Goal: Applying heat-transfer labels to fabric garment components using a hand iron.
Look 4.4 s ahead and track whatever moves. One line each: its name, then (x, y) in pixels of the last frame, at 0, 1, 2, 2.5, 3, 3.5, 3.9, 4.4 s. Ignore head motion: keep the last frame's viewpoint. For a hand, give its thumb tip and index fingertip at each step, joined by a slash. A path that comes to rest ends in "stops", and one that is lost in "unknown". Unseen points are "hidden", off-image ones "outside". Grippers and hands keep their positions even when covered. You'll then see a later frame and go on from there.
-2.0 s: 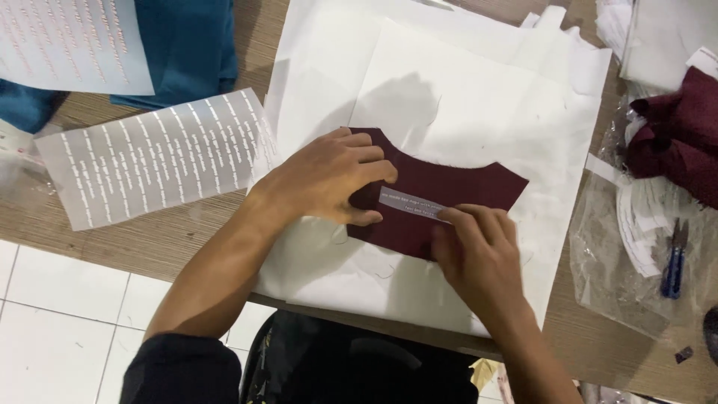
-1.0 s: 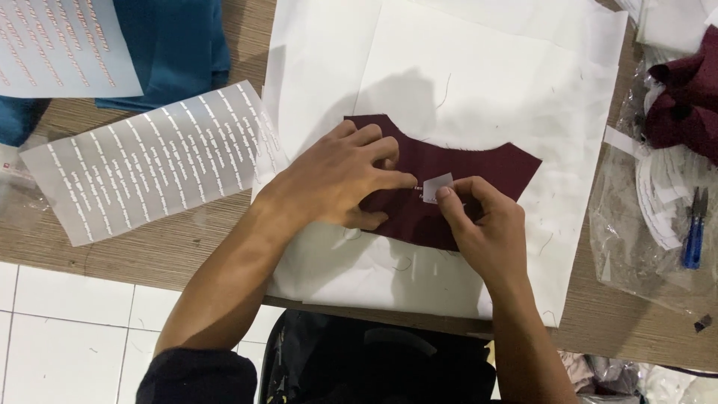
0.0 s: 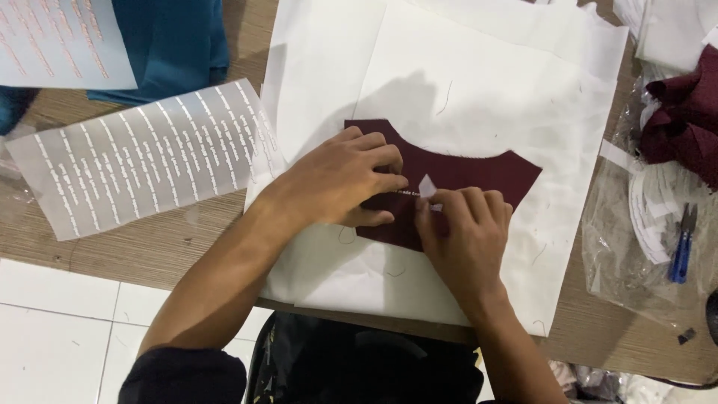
right hand: (424, 203)/(430, 201) (436, 195)/(441, 203) (422, 238)/(425, 201) (422, 249)/(422, 212) (436, 239)/(434, 200) (481, 243)/(481, 206) (477, 250)/(470, 217) (451, 247)/(443, 217)

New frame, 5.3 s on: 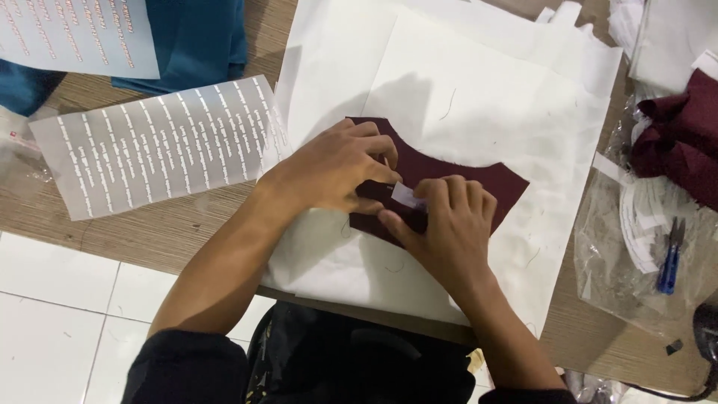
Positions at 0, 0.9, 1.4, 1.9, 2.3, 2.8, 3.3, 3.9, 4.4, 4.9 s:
translucent transfer label strip: (408, 196) (427, 195) (429, 197) (448, 200) (478, 205) (635, 268) (635, 268) hidden hidden hidden
black and chrome hand iron: (708, 331) (708, 331) (708, 331) (708, 331) (708, 331) (708, 331) (708, 331) (708, 331) (708, 331) outside
left hand: (383, 211)/(396, 185) (384, 216)/(405, 195) (385, 217)/(403, 197) (384, 216)/(404, 196) (386, 216)/(403, 196) (397, 207)/(414, 182) (381, 213)/(393, 155) (344, 212)/(340, 133) (377, 272)/(389, 205) (345, 284)/(351, 223)
right hand: (384, 213)/(420, 193) (431, 190)/(431, 197) (438, 191)/(438, 204) (459, 190)/(457, 203) (489, 196)/(483, 208) (621, 261)/(647, 233) (480, 236)/(500, 179) (553, 318)/(559, 278) (650, 394)/(623, 401) outside

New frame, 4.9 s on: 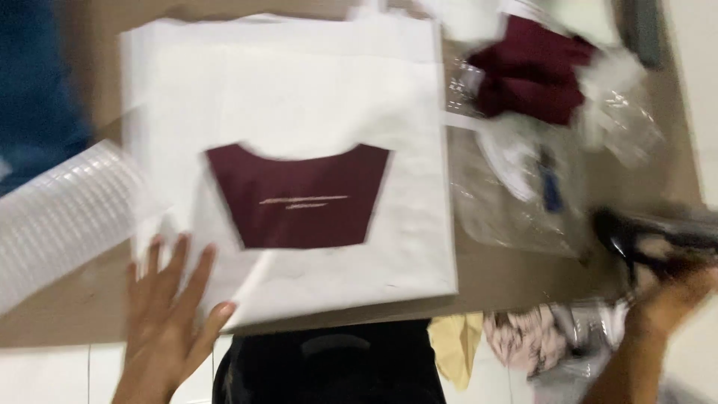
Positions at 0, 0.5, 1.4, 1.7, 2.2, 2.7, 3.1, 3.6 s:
black and chrome hand iron: (662, 238) (529, 154) (320, 189) (319, 192) (465, 178) (673, 228) (713, 236) (629, 234)
left hand: (229, 307)/(211, 251) (179, 309)/(155, 264) (134, 306)/(137, 261) (131, 306)/(146, 265) (215, 302)/(205, 266) (226, 254)/(219, 226) (225, 248)/(227, 221) (227, 167)/(228, 143)
right hand: (714, 278)/(693, 230) (558, 188)/(554, 162) (282, 183)/(334, 175) (285, 184)/(336, 175) (534, 180)/(526, 154) outside outside (436, 168)/(438, 156)

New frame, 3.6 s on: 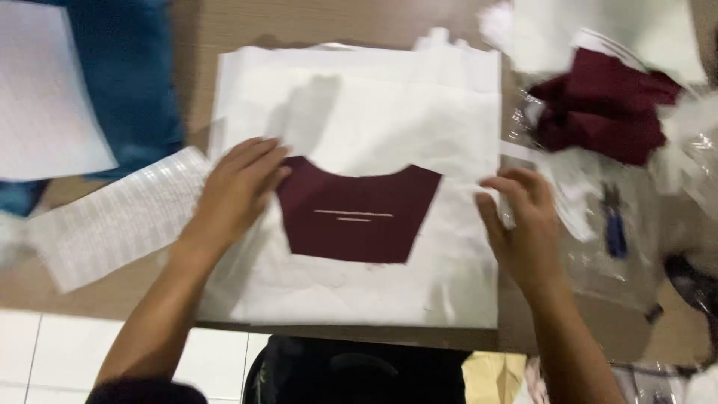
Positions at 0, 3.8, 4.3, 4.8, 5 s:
black and chrome hand iron: (696, 286) outside outside (717, 291) (717, 291)
right hand: (480, 192)/(483, 180) outside unknown

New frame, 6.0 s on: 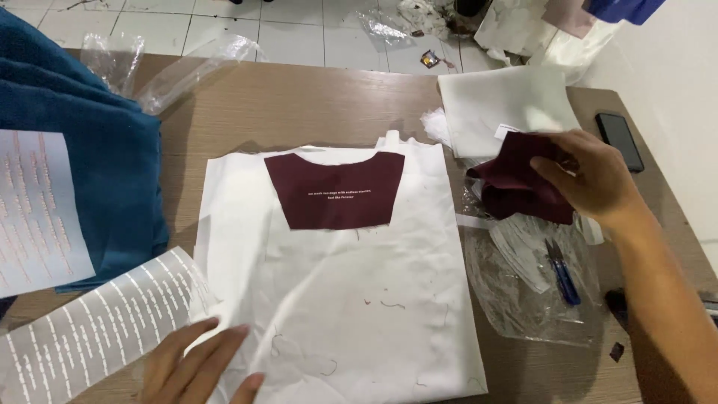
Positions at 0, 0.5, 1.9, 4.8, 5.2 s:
maroon fabric yoke panel: (530, 168) (433, 272) (360, 256) (359, 299) (359, 299)
left hand: (258, 372)/(239, 333) (444, 274)/(447, 188) (299, 272)/(305, 260) unknown
right hand: (537, 163)/(537, 142) (452, 252)/(439, 221) (434, 266)/(432, 255) (421, 334)/(419, 308) (520, 264)/(531, 259)

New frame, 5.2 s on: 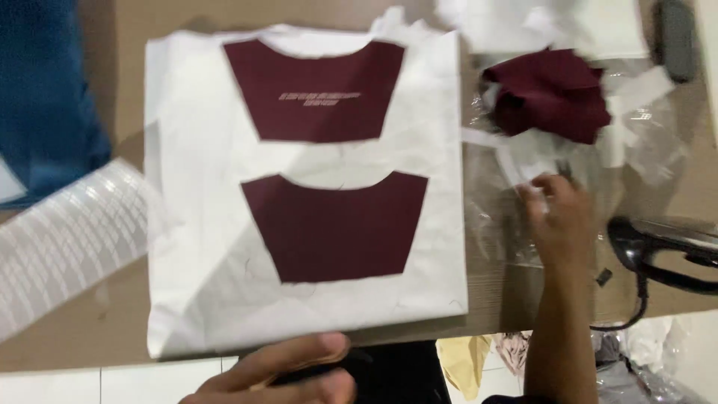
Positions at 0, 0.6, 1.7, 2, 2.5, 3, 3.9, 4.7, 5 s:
translucent transfer label strip: (530, 193) (523, 183) (328, 246) (343, 230) (328, 233) (326, 223) (335, 220) stops
left hand: outside/(324, 380) (267, 320)/(277, 256) (322, 249)/(333, 235) (286, 244)/(292, 225) (233, 266)/(227, 249) (311, 269)/(293, 237) (322, 263)/(299, 225) (322, 266)/(297, 224) (323, 269)/(298, 225)
right hand: (524, 189)/(537, 184) (548, 189)/(554, 190) (392, 256)/(392, 220) (389, 241)/(385, 236) (361, 232)/(363, 228) (363, 225)/(367, 223) (361, 245)/(368, 223) stops

